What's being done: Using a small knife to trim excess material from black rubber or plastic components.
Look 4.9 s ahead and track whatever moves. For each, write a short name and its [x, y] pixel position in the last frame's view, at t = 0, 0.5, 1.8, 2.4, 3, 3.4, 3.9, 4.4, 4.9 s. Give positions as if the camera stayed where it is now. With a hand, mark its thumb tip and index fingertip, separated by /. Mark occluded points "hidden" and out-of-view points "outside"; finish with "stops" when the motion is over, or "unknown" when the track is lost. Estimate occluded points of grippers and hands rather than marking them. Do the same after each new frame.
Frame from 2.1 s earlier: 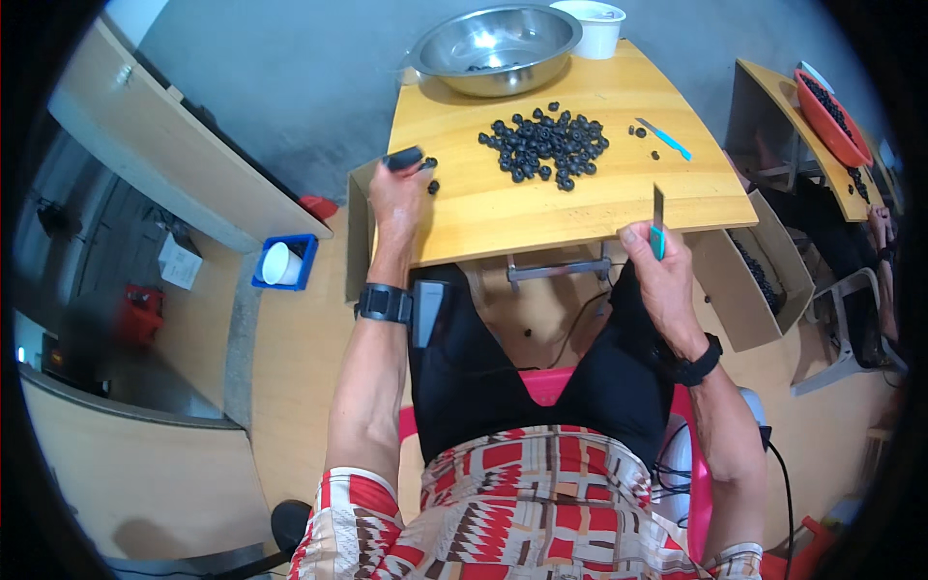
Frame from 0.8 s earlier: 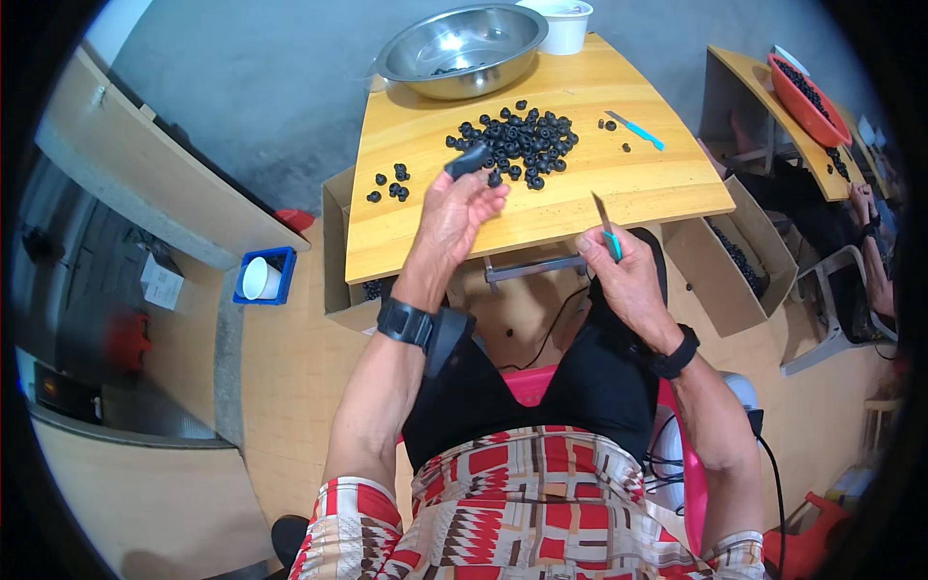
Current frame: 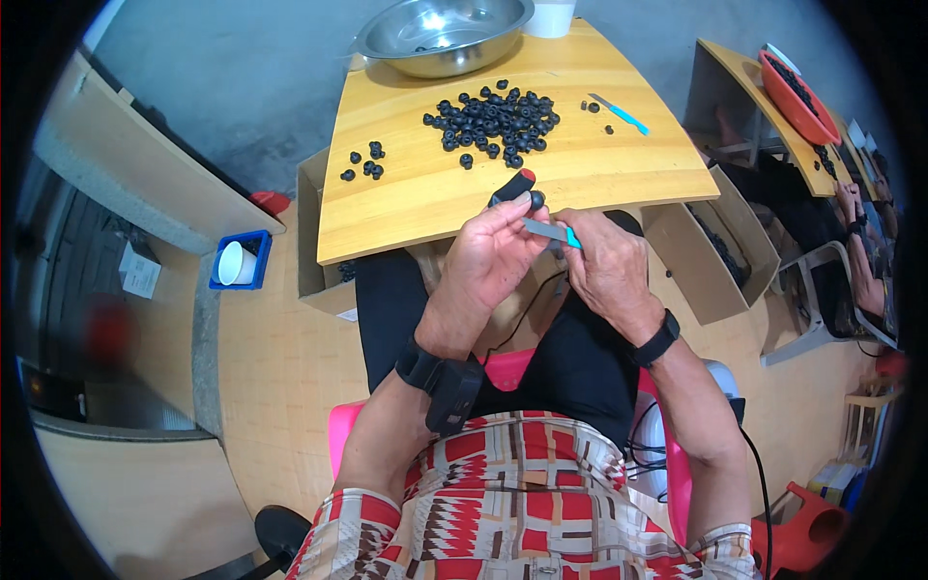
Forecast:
small knife with teal handle: [566, 235] [570, 228] [579, 251] [569, 242] [601, 224] [595, 204] [597, 215] stops
small black rubber component: [535, 200] [544, 211] [533, 227] [536, 227] [536, 237] [536, 228] hidden hidden hidden
small black rubber component: [467, 161] [467, 161] [467, 161] [467, 161] [467, 161] [467, 161] [467, 161] [467, 161] [496, 180]
left hand: [516, 200]/[528, 188] [522, 215]/[540, 205] [517, 221]/[525, 208] [518, 233]/[522, 202] [524, 237]/[517, 202] [524, 226]/[523, 201] [360, 165]/[348, 157] [427, 157]/[413, 142] [473, 163]/[461, 150]
right hand: [566, 239]/[565, 223] [574, 235]/[575, 216] [560, 248]/[551, 228] [561, 237]/[564, 226] [564, 224]/[564, 216] [552, 218]/[551, 223] [559, 221]/[564, 231] stops

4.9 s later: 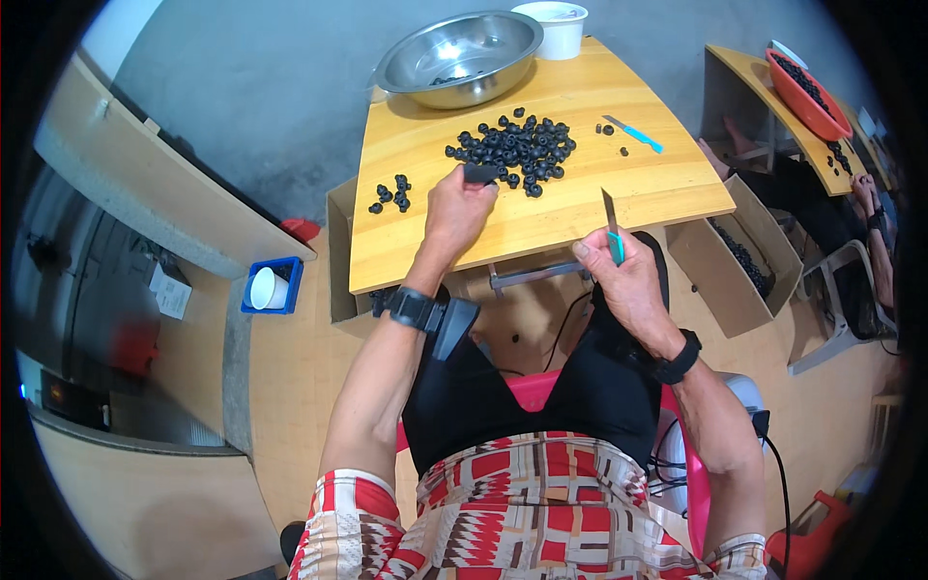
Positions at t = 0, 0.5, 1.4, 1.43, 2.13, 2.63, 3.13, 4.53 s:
small knife with teal handle: [615, 238] [587, 250] [582, 265] [583, 264] [596, 267] [596, 271] [581, 267] [603, 248]
small black rubber component: [511, 213] [546, 234] [549, 252] [550, 252] [555, 259] [539, 252] [544, 256] hidden
left hand: [494, 193]/[482, 181] [533, 234]/[539, 215] [536, 257]/[552, 241] [536, 258]/[551, 242] [541, 256]/[558, 244] [526, 251]/[534, 233] [530, 258]/[541, 237] [386, 200]/[380, 196]
right hand: [579, 246]/[583, 254] [585, 256]/[586, 243] [583, 268]/[583, 251] [584, 268]/[583, 252] [567, 271]/[564, 246] [577, 272]/[572, 254] [578, 266]/[578, 252] [572, 253]/[574, 259]

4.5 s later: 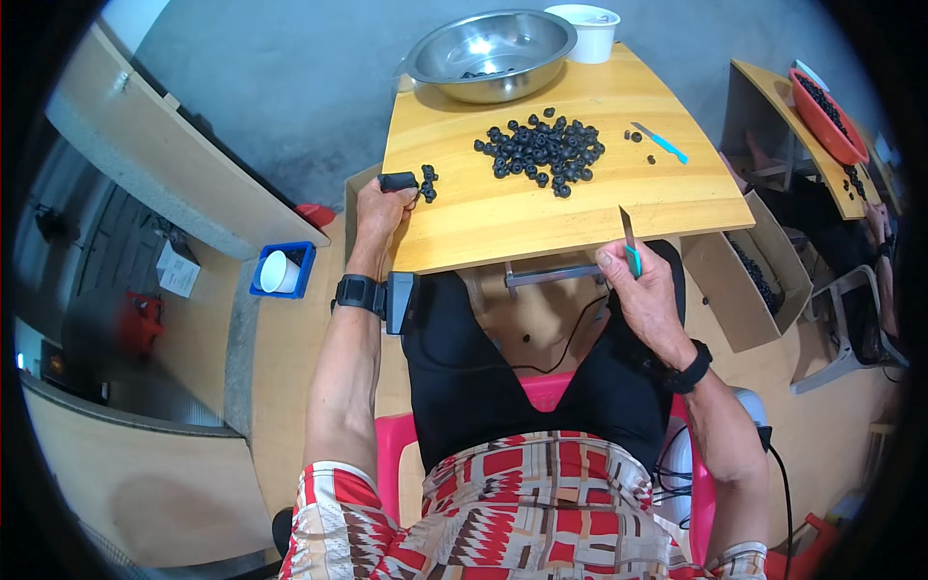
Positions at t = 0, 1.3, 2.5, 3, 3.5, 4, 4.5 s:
small knife with teal handle: [632, 252] [634, 250] [610, 265] [629, 263] [621, 281] [607, 271] [605, 273]
small black rubber component: [542, 180] [560, 188] [588, 250] [598, 254] [587, 260] [582, 256] [579, 261]
left hand: [412, 188]/[406, 184] [546, 185]/[549, 175] [573, 255]/[583, 235] [583, 252]/[589, 227] [571, 255]/[583, 237] [561, 260]/[574, 237] [561, 268]/[576, 245]
right hand: [602, 256]/[603, 261] [610, 251]/[611, 255] [613, 271]/[614, 258] [597, 268]/[601, 242] [607, 278]/[599, 254] [603, 271]/[606, 255] [602, 271]/[605, 261]

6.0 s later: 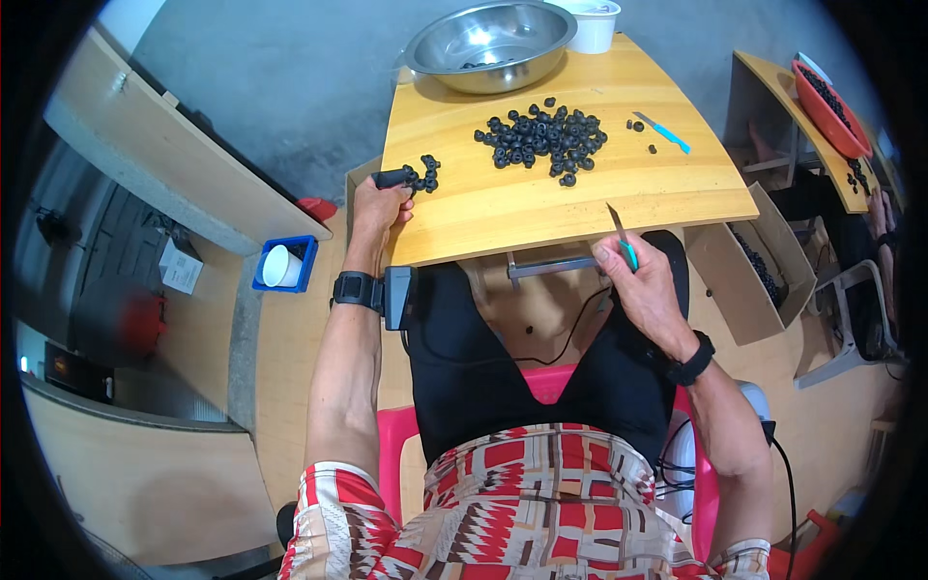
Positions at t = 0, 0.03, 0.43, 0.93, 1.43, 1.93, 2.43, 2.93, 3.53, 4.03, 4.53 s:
small knife with teal handle: [626, 246] [627, 248] [643, 233] [643, 235] [629, 238] [621, 248] [608, 256] [599, 256] [633, 248] [619, 244] [625, 240]
small black rubber component: [568, 180] [568, 180] [568, 180] [574, 193] [580, 208] [594, 233] [588, 244] [577, 244] [592, 245] [581, 253] [585, 261]
left hand: [407, 189]/[401, 183] [407, 189]/[401, 183] [425, 179]/[420, 171] [573, 185]/[556, 168] [569, 211]/[575, 194] [577, 243]/[588, 227] [572, 248]/[586, 236] [562, 250]/[578, 239] [588, 250]/[589, 219] [570, 256]/[579, 241] [572, 255]/[583, 244]
right hand: [601, 251]/[601, 258] [601, 251]/[601, 258] [616, 237]/[615, 243] [618, 237]/[616, 245] [621, 244]/[624, 236] [618, 256]/[622, 240] [610, 262]/[614, 250] [605, 263]/[611, 256] [601, 256]/[598, 234] [590, 258]/[581, 246] [599, 257]/[585, 251]

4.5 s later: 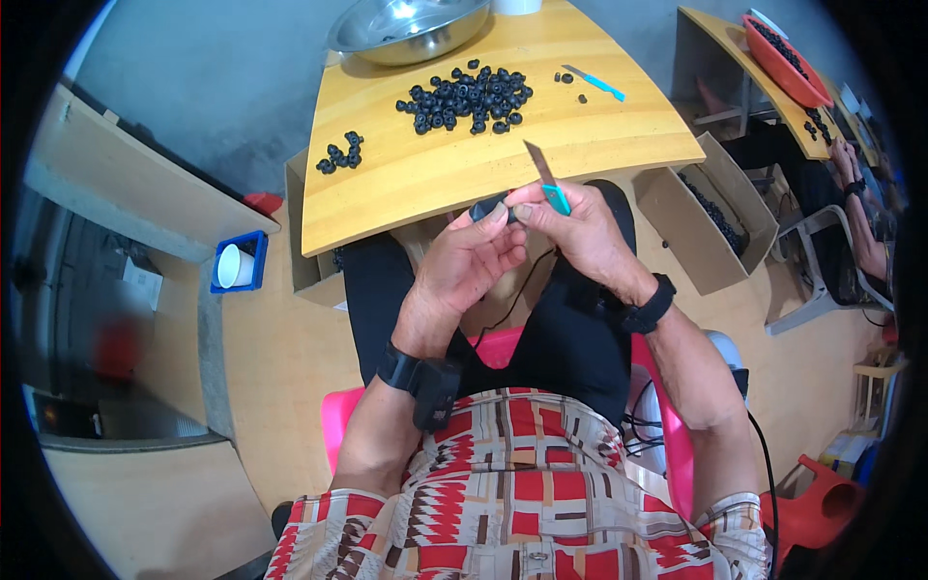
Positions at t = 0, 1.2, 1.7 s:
small knife with teal handle: [551, 188] [560, 182] [568, 180]
right hand: [523, 209]/[508, 205] [562, 194]/[557, 180] [524, 202]/[518, 197]

